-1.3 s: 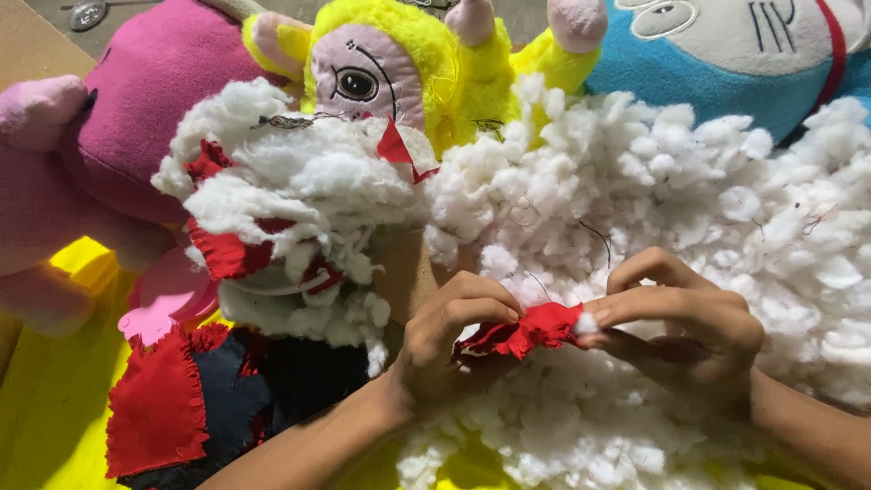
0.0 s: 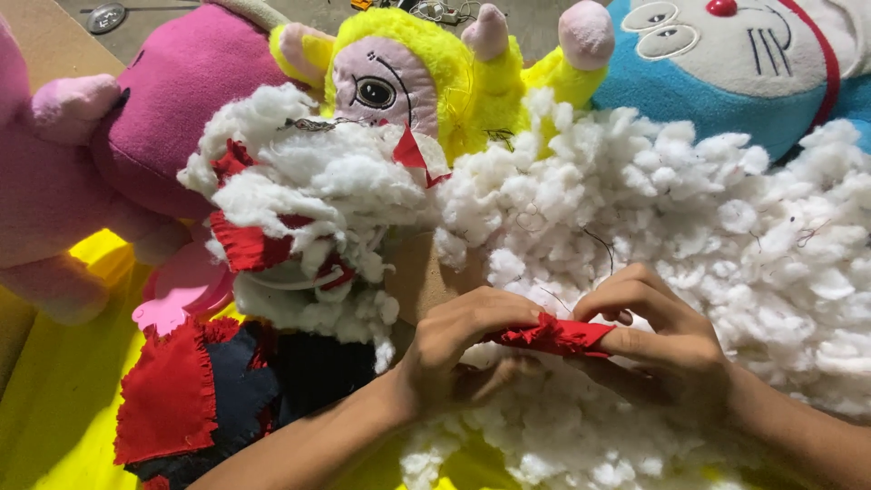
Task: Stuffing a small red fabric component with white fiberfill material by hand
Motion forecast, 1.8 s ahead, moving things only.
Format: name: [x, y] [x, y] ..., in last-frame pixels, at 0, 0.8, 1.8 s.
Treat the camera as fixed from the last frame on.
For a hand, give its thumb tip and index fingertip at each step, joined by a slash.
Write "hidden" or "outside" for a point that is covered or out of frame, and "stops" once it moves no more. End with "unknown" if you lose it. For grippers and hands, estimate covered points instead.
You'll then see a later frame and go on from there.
small red fabric piece: [555, 336] [555, 345] [567, 355]
left hand: [540, 364]/[535, 320] [536, 357]/[552, 324] [539, 362]/[538, 336]
right hand: [571, 360]/[572, 349] [564, 374]/[536, 356] [586, 385]/[625, 334]

